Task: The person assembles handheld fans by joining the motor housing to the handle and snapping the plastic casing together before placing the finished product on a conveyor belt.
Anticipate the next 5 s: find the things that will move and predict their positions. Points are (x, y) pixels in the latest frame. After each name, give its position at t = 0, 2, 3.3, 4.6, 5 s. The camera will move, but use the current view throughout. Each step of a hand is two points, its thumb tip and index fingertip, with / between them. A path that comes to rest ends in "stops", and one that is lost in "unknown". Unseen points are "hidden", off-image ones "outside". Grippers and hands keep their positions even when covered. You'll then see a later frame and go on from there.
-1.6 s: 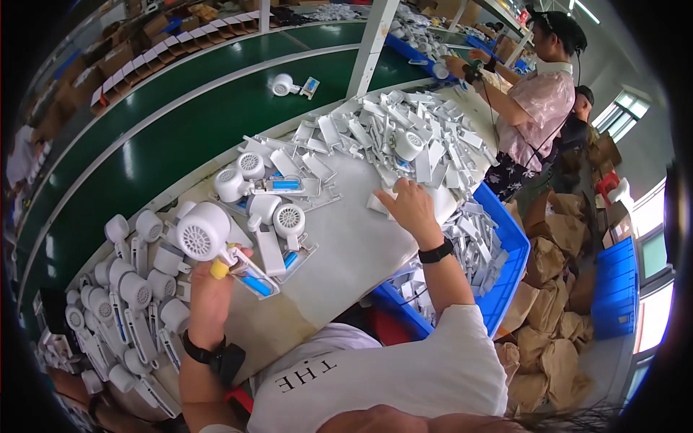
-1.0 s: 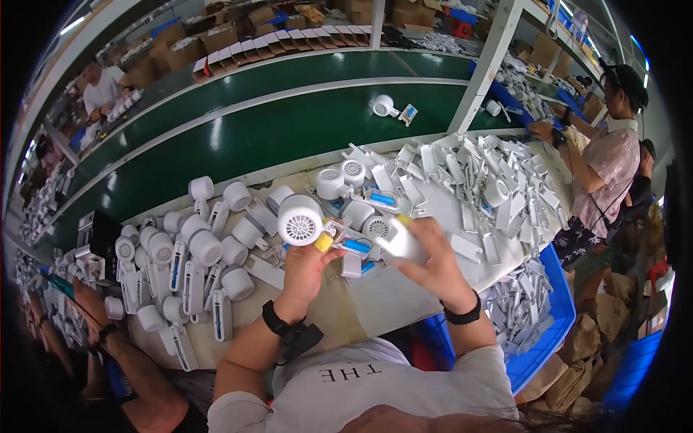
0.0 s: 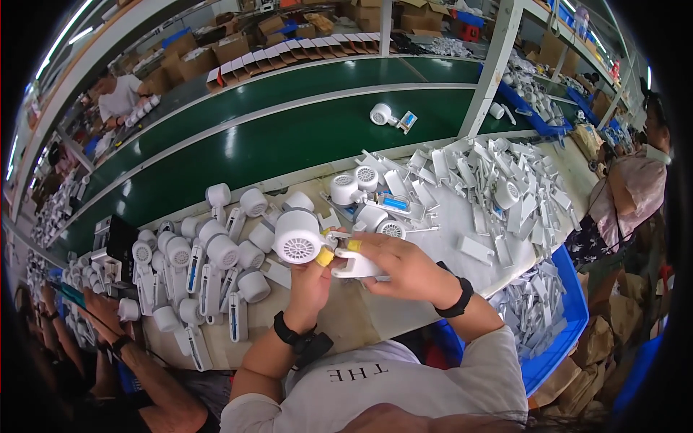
white handheld fan with blue battery: (311, 241) (148, 257) hidden hidden hidden
white handheld fan with blue battery: (390, 117) (365, 124) (352, 254) (354, 243) (356, 235)
left hand: (328, 253)/(323, 229) (151, 278)/(138, 255) (331, 239)/(340, 231) (348, 251)/(352, 246) (348, 252)/(346, 241)
right hand: (372, 278)/(354, 246) (380, 134)/(373, 117) (376, 268)/(375, 215) (383, 247)/(380, 208) (387, 247)/(375, 199)

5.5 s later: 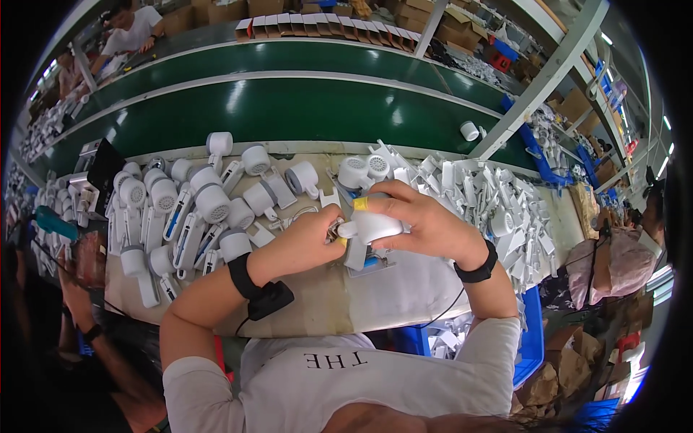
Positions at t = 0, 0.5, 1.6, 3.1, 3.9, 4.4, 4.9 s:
white handheld fan with blue battery: (363, 225) (346, 237) (322, 199) (319, 231) (315, 233) (308, 225) (307, 215)
white plastic handle cover: hidden hidden (427, 259) (346, 263) (350, 260) (342, 264) (376, 234)
left hand: (342, 244)/(340, 225) (338, 264)/(335, 246) (328, 212)/(333, 193) (333, 249)/(333, 221) (328, 246)/(328, 217) (323, 251)/(324, 213) (319, 232)/(321, 211)
right hand: (379, 248)/(364, 207) (360, 254)/(349, 210) (431, 269)/(439, 249) (354, 271)/(356, 236) (353, 275)/(354, 235) (355, 271)/(352, 239) (367, 259)/(376, 216)

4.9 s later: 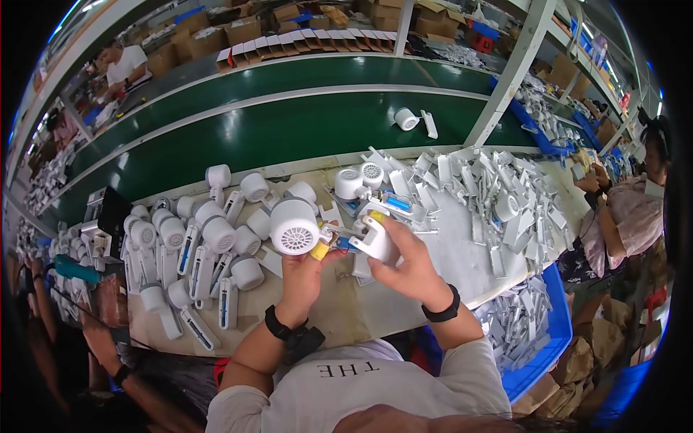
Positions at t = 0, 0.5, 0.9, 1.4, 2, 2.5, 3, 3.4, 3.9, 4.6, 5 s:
white handheld fan with blue battery: (309, 232) (306, 241) (292, 242) (321, 222) (148, 240) stops
white plastic handle cover: (376, 240) (343, 248) (335, 255) (348, 257) hidden hidden hidden hidden hidden hidden hidden
white handheld fan with blue battery: (413, 120) (413, 120) (413, 120) (413, 120) (413, 120) (374, 108) (165, 196) (270, 335) (236, 273) (235, 259) (252, 255)
left hand: (321, 246)/(321, 226) (323, 251)/(317, 232) (309, 250)/(304, 228) (327, 241)/(322, 217) (152, 257)/(135, 239) (152, 261)/(129, 232) (297, 187)/(329, 190) (310, 245)/(325, 241) (319, 244)/(325, 239) (325, 254)/(323, 247) (325, 259)/(317, 243)
right hand: (371, 265)/(372, 223) (348, 266)/(341, 233) (351, 263)/(349, 244) (349, 272)/(364, 255) (403, 149)/(404, 143) (399, 135)/(412, 123) (355, 191)/(341, 179) (348, 277)/(347, 227) (366, 242)/(368, 194) (356, 237)/(340, 186) (347, 249)/(323, 207)

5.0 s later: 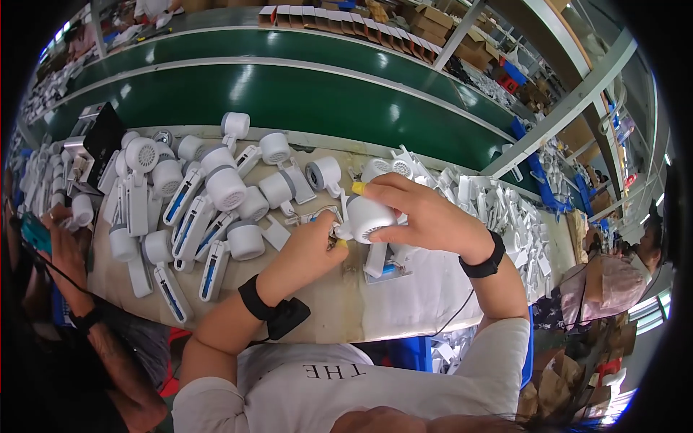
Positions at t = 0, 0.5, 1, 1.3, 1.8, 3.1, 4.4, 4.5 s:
white handheld fan with blue battery: (360, 221) (402, 244) (348, 204) (318, 195) (335, 199) (296, 199) (89, 159) (92, 168)
white plastic handle cover: hidden hidden (465, 182) (474, 178) (445, 281) (342, 224) hidden hidden
left hand: (343, 246)/(337, 226) (357, 265)/(356, 260) (329, 218)/(339, 211) (317, 208)/(326, 199) (324, 212)/(331, 192) (315, 211)/(316, 188) (109, 170)/(109, 173) (99, 179)/(99, 179)
right hand: (380, 241)/(367, 189) (382, 261)/(377, 218) (458, 185)/(474, 179) (466, 190)/(481, 174) (442, 301)/(451, 284) (354, 241)/(351, 236) (404, 257)/(404, 241) (398, 252)/(398, 236)

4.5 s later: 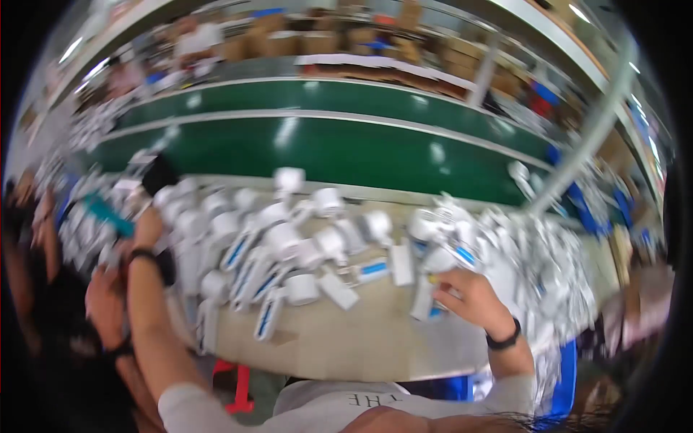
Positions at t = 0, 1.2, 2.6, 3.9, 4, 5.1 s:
white handheld fan with blue battery: (434, 233) (418, 241) (429, 282) (426, 277) (426, 278) (391, 241)
left hand: (150, 219)/(150, 218) (400, 233)/(423, 244) (410, 292)/(415, 288) (401, 301)/(404, 284) (401, 301)/(404, 285) (385, 251)/(399, 245)
right hand: (440, 298)/(440, 283) (440, 280)/(436, 264) (439, 290)/(452, 254) (442, 296)/(435, 247) (441, 298)/(434, 249) (496, 247)/(507, 235)

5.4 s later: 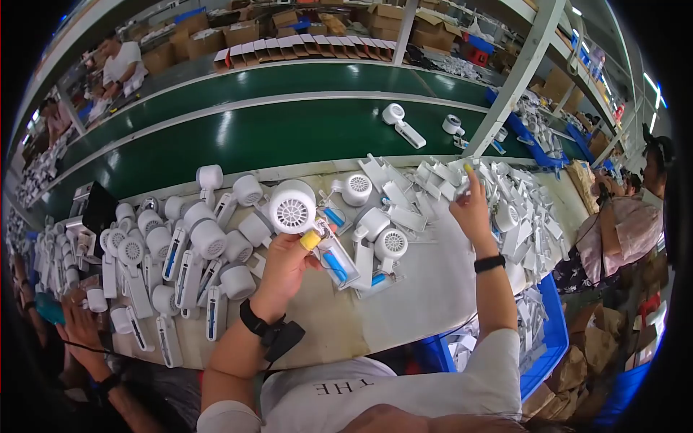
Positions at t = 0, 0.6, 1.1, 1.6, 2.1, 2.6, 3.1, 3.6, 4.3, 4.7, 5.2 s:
white handheld fan with blue battery: (304, 223) (306, 239) (299, 250) (306, 260) (298, 247) (293, 254) (304, 242) (178, 199) (137, 220) (124, 229) (133, 232)
white plastic handle cover: (462, 186) (455, 241) (343, 280) (350, 280) (348, 267) (330, 252) (352, 261) hidden hidden hidden hidden
left hand: (314, 234)/(322, 221) (321, 251)/(320, 225) (321, 262)/(322, 233) (330, 273)/(326, 242) (314, 258)/(315, 229) (318, 258)/(311, 239) (320, 253)/(325, 230) (174, 229)/(162, 215) (138, 228)/(133, 225) (136, 238)/(124, 238) (289, 308)/(291, 296)
right hand: (452, 205)/(464, 177) (444, 262)/(453, 241) (353, 296)/(350, 259) (356, 296)/(349, 260) (365, 282)/(358, 243) (352, 268)/(343, 231) (360, 280)/(367, 271) (361, 281)/(350, 259) (367, 288)/(359, 274) (372, 264)/(367, 247) (335, 147)/(347, 130)

